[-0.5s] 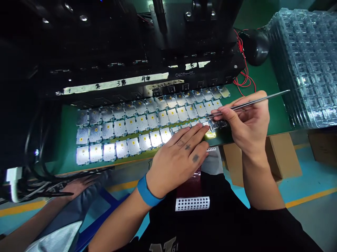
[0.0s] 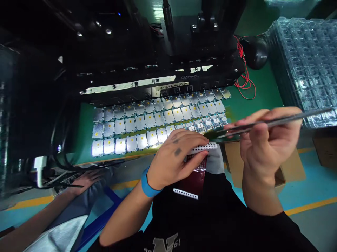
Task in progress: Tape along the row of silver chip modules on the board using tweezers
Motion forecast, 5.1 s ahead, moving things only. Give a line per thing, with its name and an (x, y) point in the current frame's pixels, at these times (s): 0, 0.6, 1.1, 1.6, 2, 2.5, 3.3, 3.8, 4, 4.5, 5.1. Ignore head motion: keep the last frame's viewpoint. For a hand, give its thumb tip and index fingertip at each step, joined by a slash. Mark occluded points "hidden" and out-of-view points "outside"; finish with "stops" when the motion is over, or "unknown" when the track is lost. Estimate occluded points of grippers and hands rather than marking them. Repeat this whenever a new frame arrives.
metal tweezers: (269, 124) (270, 147) (269, 146) (253, 97) (252, 98) (259, 106) (278, 141) (285, 149) (283, 149) (279, 144) (261, 101)
dark red sticker sheet with white dotted ends: (193, 176) (191, 198) (191, 199) (196, 180) (199, 179) (200, 179) (197, 192) (197, 199) (197, 199) (198, 192) (213, 171)
left hand: (206, 152)/(208, 146) (202, 152)/(204, 148) (203, 152)/(204, 148) (213, 148)/(212, 145) (213, 148)/(211, 146) (214, 148)/(212, 145) (208, 149)/(211, 144) (208, 153)/(210, 147) (208, 153)/(209, 148) (209, 149)/(210, 143) (223, 147)/(219, 142)
right hand: (249, 126)/(267, 120) (231, 151)/(264, 149) (229, 151)/(258, 151) (233, 98)/(244, 98) (228, 100)/(239, 99) (226, 112)/(239, 108) (246, 146)/(271, 141) (245, 152)/(278, 151) (243, 152)/(278, 151) (244, 146)/(274, 143) (238, 100)/(250, 101)

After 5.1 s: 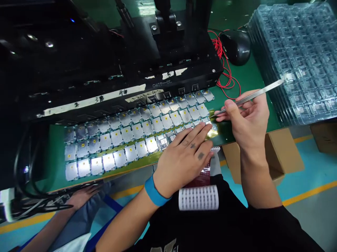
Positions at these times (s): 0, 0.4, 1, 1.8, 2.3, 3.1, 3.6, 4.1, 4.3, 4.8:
metal tweezers: (247, 99) (246, 99) (255, 107) (285, 77) (276, 86) (260, 102) stops
dark red sticker sheet with white dotted ends: (199, 182) (200, 181) (198, 184) (258, 111) (243, 62) stops
silver chip module: (162, 141) (162, 141) (162, 141) (162, 141) (162, 141) (166, 138) (168, 143) (168, 143) (167, 143) (168, 137)
left hand: (212, 151)/(209, 146) (213, 151)/(209, 147) (213, 149)/(209, 143) (186, 160)/(188, 147) (161, 159)/(164, 153) (172, 151)/(171, 138) (170, 154)/(175, 146) (167, 150)/(172, 142) (163, 148)/(170, 142) (166, 135)/(166, 129)
right hand: (222, 101)/(235, 101) (220, 103)/(232, 102) (232, 107)/(245, 106) (250, 111)/(266, 110) unknown

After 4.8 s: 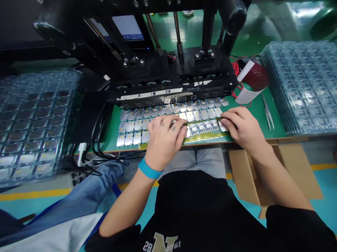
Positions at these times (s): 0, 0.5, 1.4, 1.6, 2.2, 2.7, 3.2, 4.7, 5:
metal tweezers: (267, 111) (267, 111) (267, 111) (267, 111) (267, 111) (267, 111) (267, 111) (246, 126) (244, 127)
left hand: (185, 129)/(185, 125) (186, 135)/(186, 131) (191, 125)/(192, 126) (192, 128)/(194, 125) (202, 135)/(202, 129) (200, 125)/(200, 123) (200, 144)/(204, 134) (206, 153)/(212, 146) (206, 153)/(212, 146)
right hand: (223, 121)/(221, 118) (222, 126)/(221, 123) (216, 120)/(215, 122) (216, 123)/(213, 121) (208, 133)/(205, 128) (211, 123)/(208, 121) (214, 137)/(209, 131) (226, 134)/(237, 126) (223, 136)/(234, 129)

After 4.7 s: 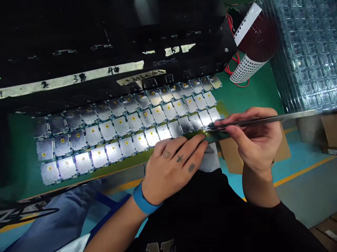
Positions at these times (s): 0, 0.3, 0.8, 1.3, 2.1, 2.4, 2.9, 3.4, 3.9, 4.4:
metal tweezers: (261, 121) (254, 122) (252, 122) (251, 118) (251, 118) (252, 118) (255, 120) (253, 114) (256, 110) (255, 111)
right hand: (223, 129)/(240, 118) (220, 131)/(235, 122) (220, 128)/(234, 123) (220, 123)/(239, 120) (220, 124)/(235, 120) (220, 121)/(238, 119) (223, 125)/(240, 121) (224, 124)/(240, 115) (222, 124)/(238, 117) (220, 124)/(236, 118)

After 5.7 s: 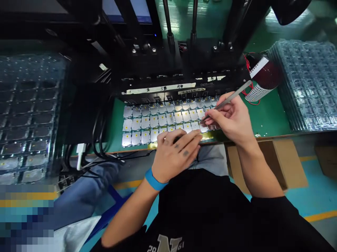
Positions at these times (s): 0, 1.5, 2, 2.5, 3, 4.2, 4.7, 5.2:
metal tweezers: (226, 102) (221, 106) (270, 108) (265, 119) (264, 121) (231, 107) (235, 106) (268, 118)
left hand: (199, 145)/(205, 138) (198, 136)/(201, 132) (190, 153)/(199, 149) (223, 152)/(226, 143) (223, 152)/(226, 144) (203, 146)/(210, 134) (203, 145)/(208, 134) (198, 145)/(206, 135)
right hand: (206, 110)/(218, 105) (203, 113)/(213, 106) (240, 112)/(250, 104) (237, 130)/(250, 122) (236, 131)/(250, 124) (212, 114)/(222, 106) (213, 116)/(223, 110) (241, 119)/(263, 116)

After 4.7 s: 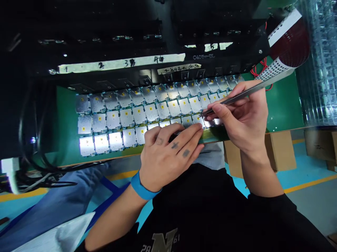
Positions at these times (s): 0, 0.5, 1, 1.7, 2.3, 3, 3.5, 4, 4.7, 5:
metal tweezers: (246, 92) (297, 113) (287, 114) (288, 113) (258, 87) (257, 87) (300, 109) (287, 113) (291, 110) (277, 89)
left hand: (198, 143)/(205, 129) (192, 143)/(202, 131) (218, 150)/(225, 139) (218, 149)/(224, 139) (205, 142)/(210, 127) (206, 141)/(210, 126) (200, 145)/(212, 126) (217, 150)/(225, 138) (222, 149)/(226, 137) (215, 144)/(220, 126)
right hand: (212, 107)/(227, 98) (253, 113)/(287, 109) (243, 127)/(268, 116) (245, 125)/(268, 116) (223, 101)/(239, 89) (221, 102)/(241, 92) (253, 120)/(283, 108) (243, 127)/(267, 115) (249, 121)/(277, 112) (240, 101)/(259, 94)

